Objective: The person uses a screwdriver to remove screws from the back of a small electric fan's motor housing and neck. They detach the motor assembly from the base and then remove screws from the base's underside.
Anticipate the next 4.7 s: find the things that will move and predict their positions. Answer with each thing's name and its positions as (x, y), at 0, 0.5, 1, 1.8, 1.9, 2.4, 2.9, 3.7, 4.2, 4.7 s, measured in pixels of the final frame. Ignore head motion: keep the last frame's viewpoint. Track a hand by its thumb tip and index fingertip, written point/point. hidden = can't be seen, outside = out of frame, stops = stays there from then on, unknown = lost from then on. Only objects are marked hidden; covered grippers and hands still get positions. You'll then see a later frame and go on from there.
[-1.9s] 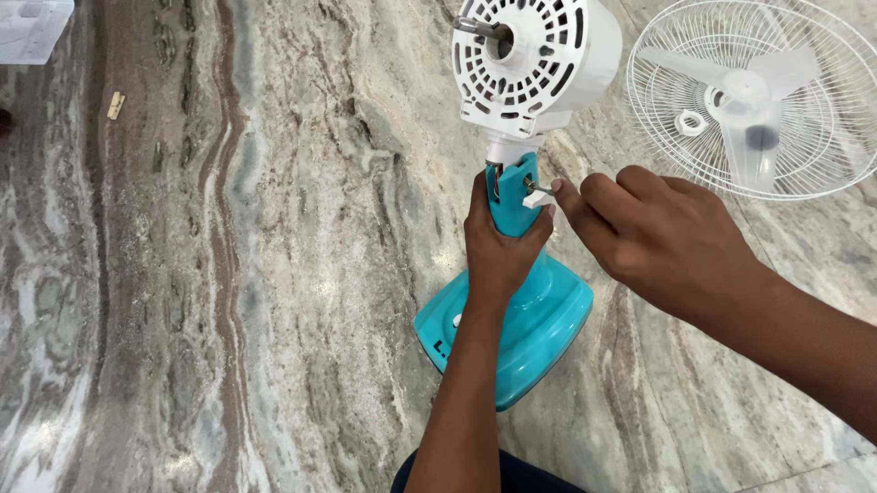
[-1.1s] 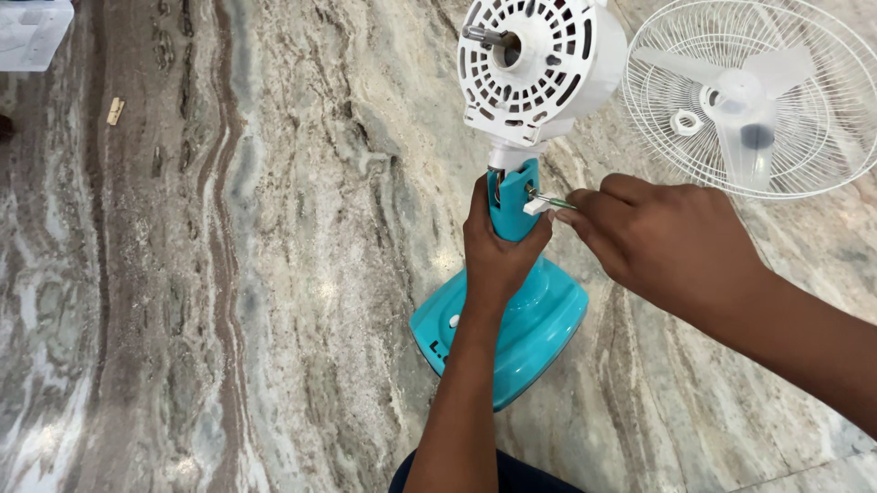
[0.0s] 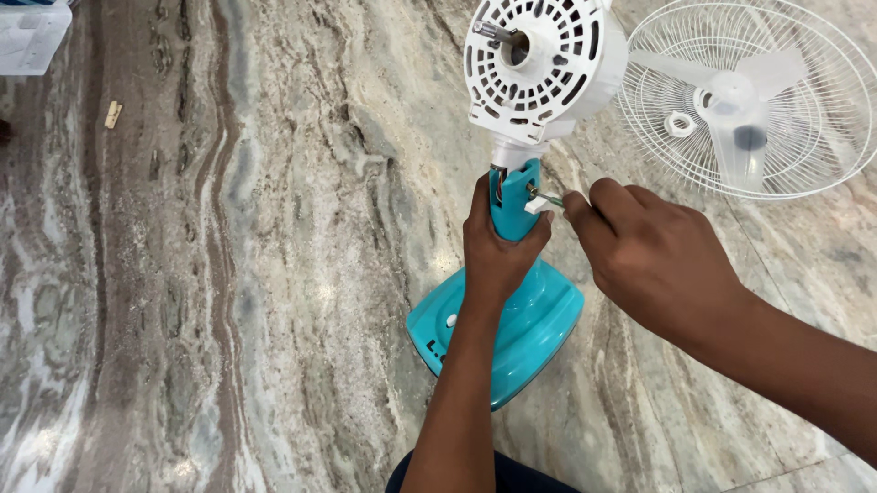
white fan motor housing: (545, 60) (541, 60) (570, 72) (561, 87) (563, 87) (553, 95) (564, 80) (564, 80) (582, 20) (562, 25)
teal fan base: (507, 312) (507, 313) (503, 288) (478, 262) (480, 263) (475, 266) (483, 256) (483, 256) (483, 256) (534, 250)
green screwdriver: (559, 201) (554, 192) (596, 214) (555, 207) (552, 205) (554, 210) hidden hidden hidden (717, 189)
bolt with white knob: (537, 205) (537, 205) (537, 205) (522, 204) (524, 203) (522, 209) (691, 239) stops
left hand: (551, 215)/(515, 173) (552, 210)/(518, 170) (554, 218)/(524, 169) (511, 226)/(476, 151) (502, 234)/(476, 153) (500, 223)/(477, 157) (441, 240)/(449, 199) (391, 181)/(344, 139) (597, 112)/outside (561, 100)/outside
right hand: (595, 228)/(578, 197) (590, 211)/(570, 187) (609, 230)/(603, 209) (517, 216)/(530, 237) (513, 214)/(525, 231) (529, 222)/(525, 211) (500, 445)/(458, 434) (544, 283)/(553, 274) (613, 219)/(625, 209) (708, 190)/(686, 201)

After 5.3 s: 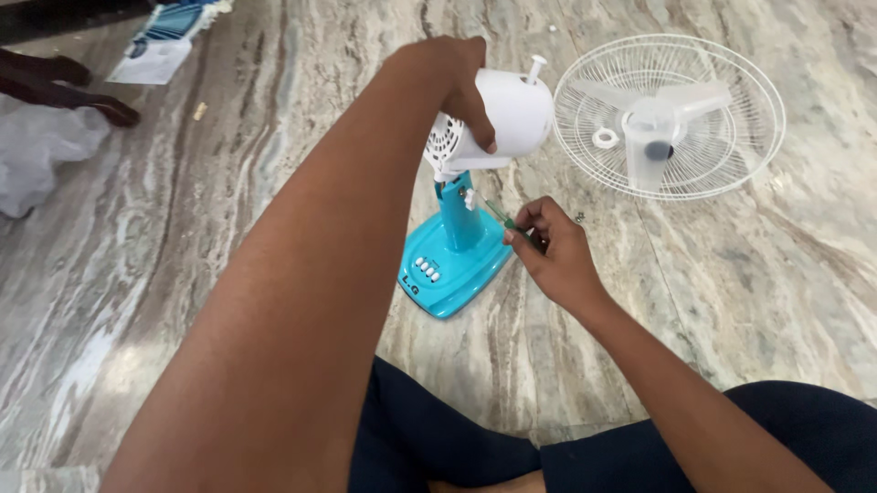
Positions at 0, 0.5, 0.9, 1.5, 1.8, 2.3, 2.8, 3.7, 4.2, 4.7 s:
white fan motor housing: (499, 115) (520, 111) (523, 107) (522, 110) (521, 107) stops
green screwdriver: (511, 225) (514, 231) (522, 222) (524, 217) (510, 215) (509, 218) (497, 210) (502, 214) (511, 219) (512, 214)
small metal screw: (463, 193) (463, 193) (463, 193) (484, 200) stops
left hand: (476, 149)/(466, 67) (507, 145)/(483, 59) (509, 149)/(488, 64) (510, 152)/(490, 71) (509, 150)/(489, 72) (511, 151)/(488, 70) stops
right hand: (510, 236)/(518, 226) (524, 245)/(513, 225) (531, 232)/(523, 217) (531, 224)/(525, 211) (521, 234)/(516, 217) (509, 220)/(499, 222) (503, 228)/(503, 210) (504, 221)/(493, 225) (504, 221)/(502, 216) (503, 219)/(507, 213)

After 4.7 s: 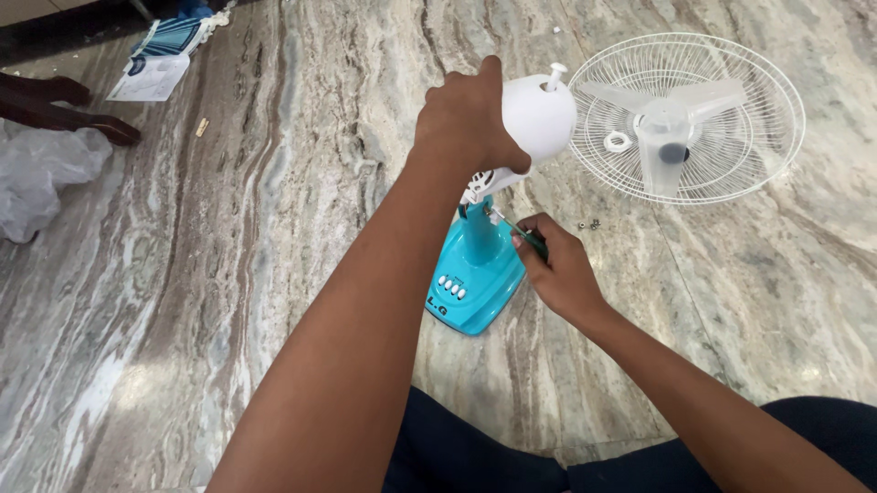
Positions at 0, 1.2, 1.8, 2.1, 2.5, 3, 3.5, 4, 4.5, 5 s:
white fan motor housing: (523, 122) (491, 123) (501, 143) (503, 142) (511, 142) (512, 147) (513, 151) (511, 149) (509, 138) (508, 131)
green screwdriver: (523, 236) (496, 232) (651, 222) (650, 249) (651, 247) (646, 244) (629, 231) (623, 232) (540, 220) hidden
bolt with white knob: (495, 216) (495, 216) (495, 216) (495, 216) (495, 216) (495, 216) (495, 216) (495, 216) (496, 242) (490, 242)
small metal screw: (488, 211) hidden (618, 219) (618, 243) (623, 243) (627, 242) (608, 233) (601, 244) hidden hidden
left hand: (518, 170)/(487, 86) (495, 184)/(448, 88) (498, 208)/(461, 110) (496, 208)/(465, 111) (501, 199)/(475, 106) (503, 204)/(476, 110) (499, 215)/(473, 118) (498, 206)/(471, 113) (499, 197)/(469, 106) (502, 181)/(471, 94)
right hand: (514, 241)/(518, 235) (497, 232)/(501, 225) (617, 224)/(626, 225) (620, 245)/(626, 250) (625, 240)/(630, 249) (627, 250)/(639, 250) (613, 233)/(618, 231) (604, 226)/(604, 233) (506, 226)/(509, 216) (497, 228)/(490, 227)

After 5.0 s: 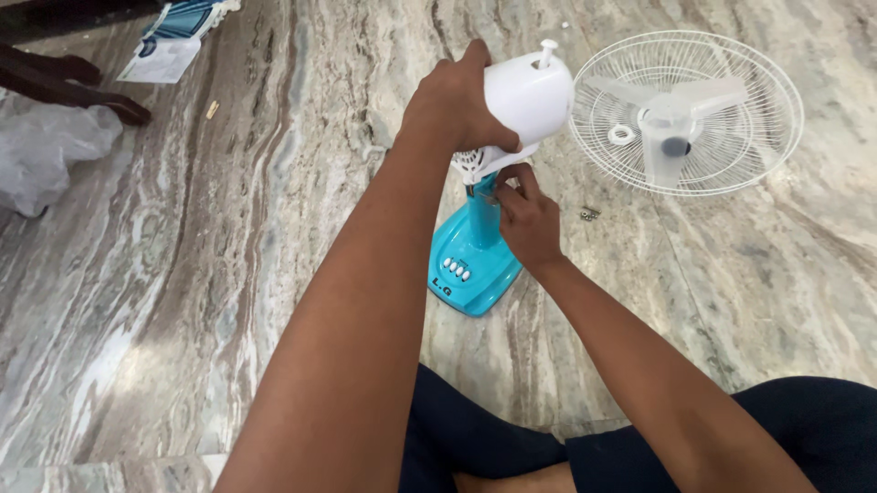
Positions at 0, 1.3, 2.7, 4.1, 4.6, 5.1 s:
green screwdriver: hidden (540, 168) (520, 189) hidden hidden (528, 191)
bolt with white knob: (503, 189) (495, 178) (497, 177) (500, 171) (505, 179) (495, 176)
right hand: (504, 198)/(497, 196) (503, 173)/(512, 178) (504, 186)/(514, 176) (519, 166)/(513, 206) (521, 166)/(517, 202) (503, 186)/(521, 185)

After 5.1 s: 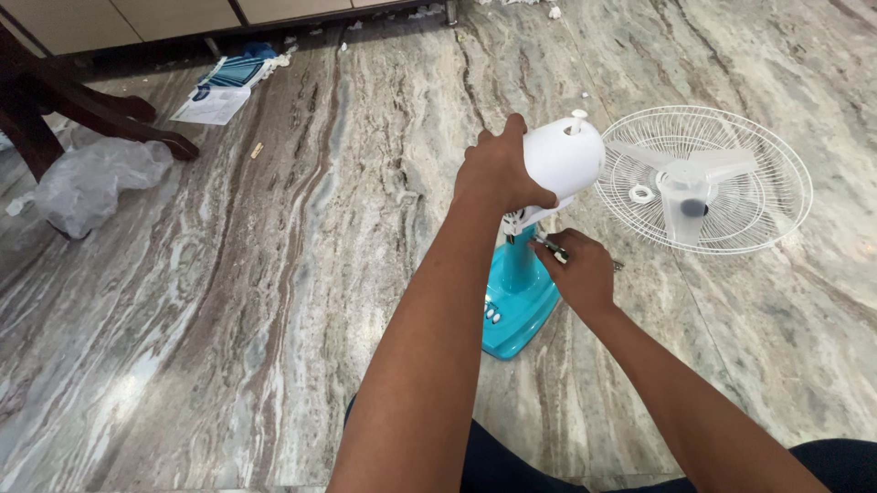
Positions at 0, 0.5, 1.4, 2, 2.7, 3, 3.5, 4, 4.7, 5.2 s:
white fan motor housing: (555, 160) (556, 160) (555, 160) (555, 162) (554, 161) (553, 162) (553, 162) (554, 167) (551, 168) (459, 238)
green screwdriver: (555, 249) (568, 240) (559, 237) (558, 237) (558, 237) (548, 252) (557, 243) (551, 256) (663, 284) (665, 282)
bolt with white knob: (541, 237) (536, 247) (540, 244) (540, 243) (533, 246) (532, 246) (537, 245) (538, 251) (635, 283) (633, 279)
left hand: (551, 209)/(521, 133) (550, 208)/(521, 132) (550, 208)/(520, 132) (549, 210)/(520, 135) (547, 209)/(520, 132) (546, 209)/(519, 132) (547, 209)/(520, 131) (546, 213)/(520, 135) (542, 221)/(512, 142) (481, 284)/(415, 236)
right hand: (532, 244)/(548, 243) (535, 244)/(542, 258) (539, 230)/(543, 261) (543, 233)/(533, 276) (536, 238)/(530, 262) (527, 252)/(541, 244) (525, 250)/(535, 251) (537, 256)/(539, 245) (637, 287)/(647, 287) (640, 278)/(646, 283)

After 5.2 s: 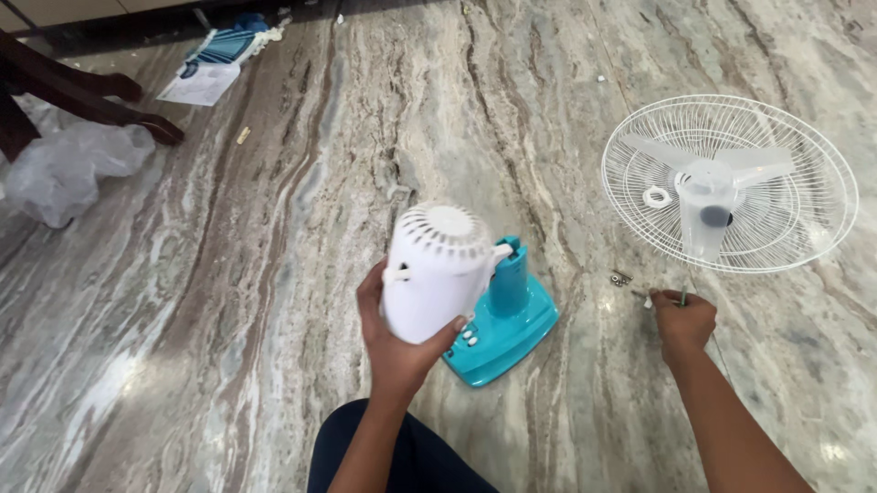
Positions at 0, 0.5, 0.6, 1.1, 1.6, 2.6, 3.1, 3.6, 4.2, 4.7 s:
white fan motor housing: (436, 271) (382, 272) (384, 275) (409, 260) (403, 255) (392, 264) (406, 244) (400, 238) stops
teal fan base: (503, 318) (477, 322) (474, 323) (472, 318) (456, 305) (521, 343) (527, 340) (523, 340) (512, 267) (522, 269)
green screwdriver: (682, 297) (550, 323) (547, 331) (545, 353) hidden hidden hidden (632, 309) (612, 292) (583, 298)
left hand: (462, 321)/(388, 263) (383, 298)/(360, 274) (381, 298)/(371, 276) (392, 281)/(418, 275) (385, 276)/(401, 266) (391, 269)/(378, 283) (374, 271)/(358, 267) (489, 286)/(476, 248) (518, 281)/(497, 262) (517, 293)/(497, 280)
right hand: (654, 291)/(660, 296) (526, 321)/(539, 336) (518, 331)/(535, 337) (512, 361)/(533, 333) (459, 327)/(482, 289) (522, 339)/(541, 329) (521, 311)/(547, 309) (620, 319)/(616, 317) (615, 308)/(611, 279) (598, 316)/(587, 293)

